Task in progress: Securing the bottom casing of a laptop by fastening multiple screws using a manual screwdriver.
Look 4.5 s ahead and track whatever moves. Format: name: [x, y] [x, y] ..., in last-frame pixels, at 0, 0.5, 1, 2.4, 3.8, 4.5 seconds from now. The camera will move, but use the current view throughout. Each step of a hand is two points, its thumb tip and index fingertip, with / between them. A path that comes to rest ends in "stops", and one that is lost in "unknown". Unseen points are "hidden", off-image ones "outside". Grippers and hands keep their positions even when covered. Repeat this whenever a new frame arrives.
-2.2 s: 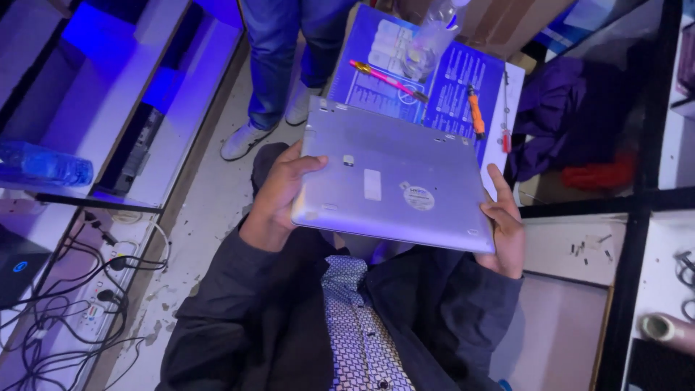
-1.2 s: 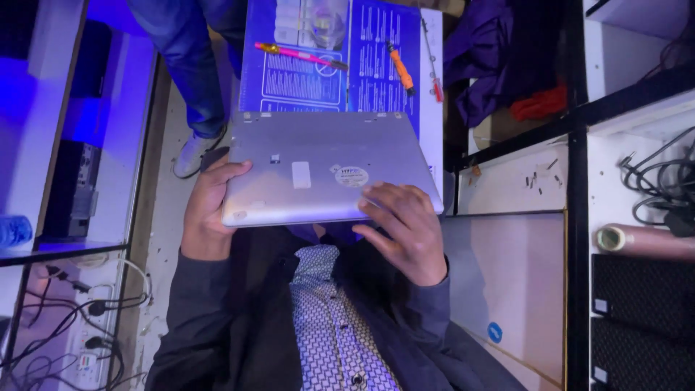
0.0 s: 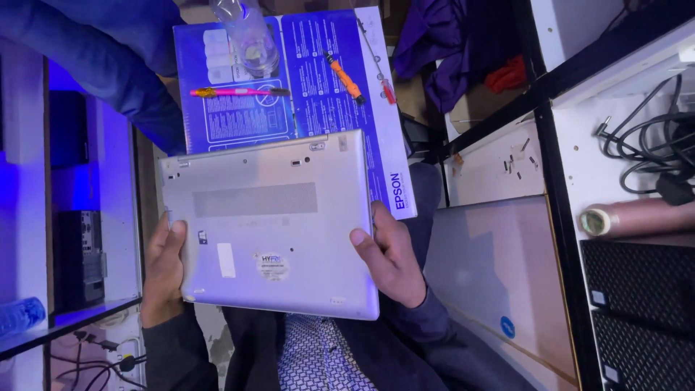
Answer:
silver laptop: [269, 223] [281, 203] [287, 197] [296, 192] stops
long red-handled screwdriver: [381, 75] [381, 75] [381, 75] [352, 55] [170, 87] [187, 89]
left hand: [175, 223]/[182, 206] [201, 202]/[193, 201] [204, 203]/[182, 200] [227, 207]/[188, 188] [223, 174]/[194, 151] [200, 171]/[164, 145]
right hand: [361, 229]/[352, 227] [360, 182]/[367, 184] [370, 177]/[380, 169] [361, 34]/outside [119, 69]/[107, 39] [127, 88]/[150, 72]

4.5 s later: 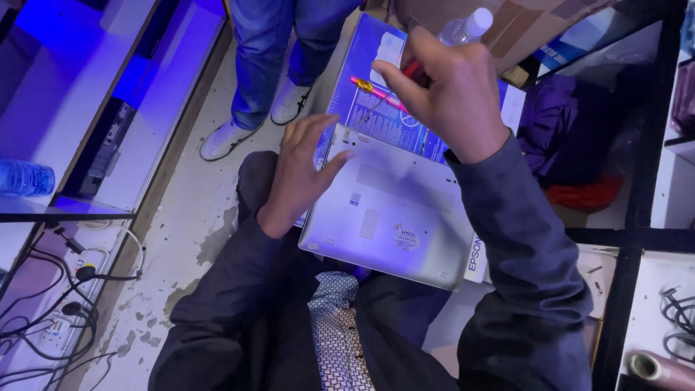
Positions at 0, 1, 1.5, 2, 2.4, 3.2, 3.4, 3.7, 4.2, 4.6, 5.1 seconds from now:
long red-handled screwdriver: [397, 85] [380, 87] [395, 86] [389, 92] [390, 89] [507, 139] [506, 138] [501, 137] [491, 134] stops
left hand: [352, 155]/[340, 115] [371, 107]/[385, 102] [380, 107]/[390, 95] [332, 128]/[341, 123] [334, 134]/[340, 123] [404, 192]/[411, 160] [405, 192]/[414, 161] [404, 191]/[414, 160] [400, 190]/[413, 161] [429, 158]/[434, 142] [450, 149]/[454, 144]
right hand: [377, 62]/[412, 65] [398, 87]/[400, 75] [400, 78]/[413, 66] [405, 81]/[407, 72] [394, 89]/[398, 68] [520, 120]/[546, 93] [513, 118]/[538, 93] [507, 117]/[529, 93] [489, 111]/[519, 97] [493, 107]/[526, 102] [504, 114]/[525, 101]

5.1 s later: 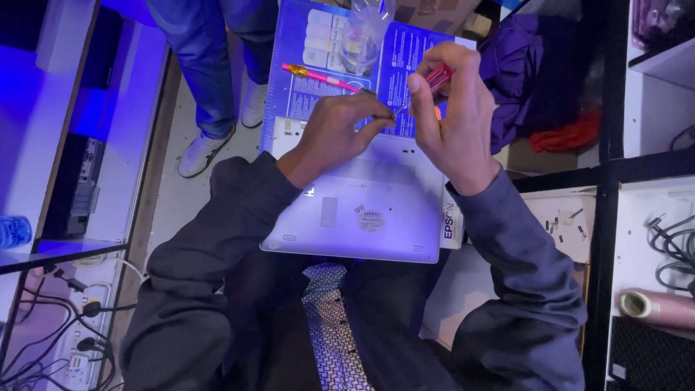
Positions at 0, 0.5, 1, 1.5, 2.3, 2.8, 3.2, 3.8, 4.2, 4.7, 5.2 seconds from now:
long red-handled screwdriver: [410, 101] [404, 98] [403, 101] [404, 100] [405, 108] [401, 95] [400, 93] [402, 91] [402, 93] [405, 92] [517, 109]
left hand: [387, 125]/[389, 119] [377, 122]/[390, 120] [370, 124]/[382, 126] [365, 143]/[368, 139] [353, 139]/[374, 122] [380, 120]/[398, 108] [397, 116]/[407, 102] [399, 112]/[398, 104] [390, 111]/[400, 114] [393, 115]/[402, 117] [400, 197]/[402, 159]
right hand: [415, 79]/[427, 61] [407, 81]/[413, 74] [419, 87]/[414, 75] [411, 75]/[417, 66] [411, 71]/[425, 69] [410, 95]/[417, 72] [389, 79]/[423, 70] [400, 77]/[424, 73] [411, 98]/[414, 84] [410, 93]/[415, 82] [538, 80]/[574, 42]

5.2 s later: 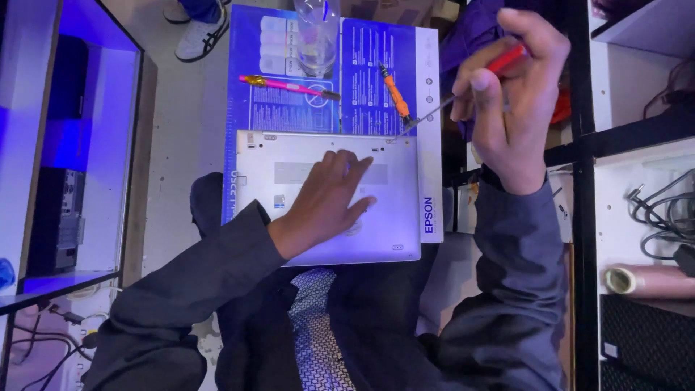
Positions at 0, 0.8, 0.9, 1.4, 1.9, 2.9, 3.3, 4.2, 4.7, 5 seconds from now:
long red-handled screwdriver: [458, 96] [451, 99] [450, 98] [448, 94] [430, 101] [417, 119] [428, 111] [410, 125] [414, 125] [428, 107]
left hand: [369, 193]/[368, 154] [389, 195]/[383, 154] [389, 194]/[383, 153] [389, 191]/[382, 150] [382, 182]/[381, 150] [404, 131]/[419, 122] [411, 132]/[423, 120] [394, 133]/[403, 137] [405, 139]/[415, 130] [371, 211]/[376, 164]
right hand: [475, 64]/[505, 19] [464, 94]/[483, 59] [464, 93]/[483, 59] [459, 88]/[478, 59] [414, 106]/[440, 81] [427, 105]/[424, 94] [433, 107]/[422, 76] [423, 117]/[423, 108] [432, 124]/[425, 107] [430, 109]/[436, 85]

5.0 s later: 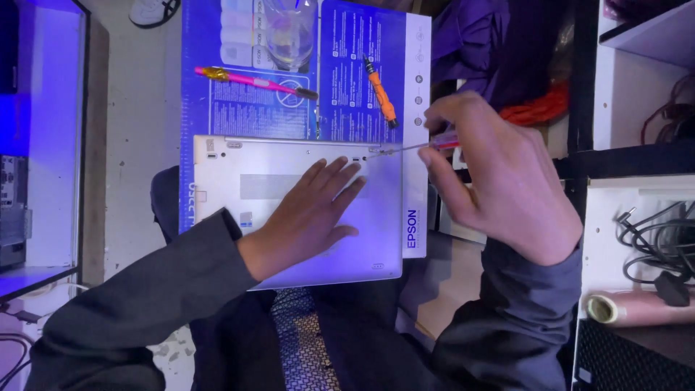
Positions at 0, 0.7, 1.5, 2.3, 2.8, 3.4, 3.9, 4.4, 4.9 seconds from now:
long red-handled screwdriver: [428, 144] [429, 165] [403, 159] [427, 153] [398, 149] [406, 147] [426, 148] [424, 163] [432, 174]
left hand: [354, 228]/[362, 177] [354, 229]/[361, 181] [357, 232]/[365, 180] [357, 237]/[368, 182] [358, 237]/[368, 181] [356, 234]/[366, 181] [399, 163]/[405, 146] [382, 163]/[404, 165] [390, 171]/[414, 168]
right hand: [430, 146]/[440, 120] [448, 177]/[454, 169] [463, 195]/[418, 153] [442, 166]/[444, 151] [458, 166]/[410, 129] [416, 163]/[416, 140] [413, 138]/[439, 137] [438, 188]/[437, 169] [428, 187]/[445, 171]

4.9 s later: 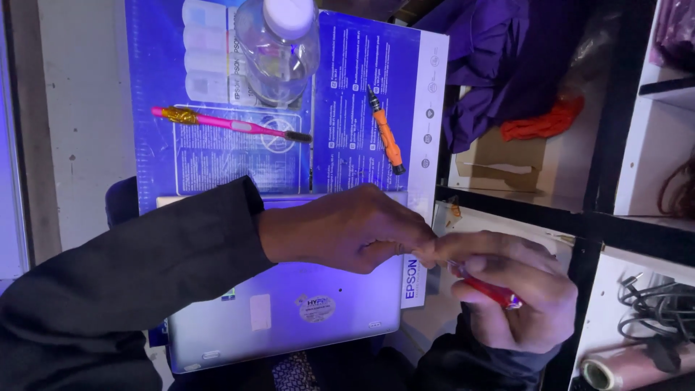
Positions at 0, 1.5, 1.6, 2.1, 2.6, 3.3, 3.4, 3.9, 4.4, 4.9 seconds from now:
long red-handled screwdriver: [456, 272] [516, 235] [517, 236] [521, 240] [513, 243] [499, 223] [495, 235] [499, 226] [489, 199] [493, 209]
left hand: [400, 252]/[433, 258] [373, 236]/[388, 193] [374, 237]/[389, 193] [375, 237]/[390, 193] [375, 235]/[392, 193] [457, 221]/[476, 217] [436, 213]/[480, 208] [462, 226]/[489, 226] [479, 214]/[481, 206] [461, 190]/[478, 199]
right hand: [451, 291]/[473, 273] [557, 262]/[617, 239] [559, 261]/[616, 239] [563, 265]/[617, 242] [548, 271]/[588, 252] [512, 228]/[557, 231] [529, 278]/[531, 253] [508, 213]/[549, 222] [523, 190]/[562, 182] [524, 232]/[535, 222]

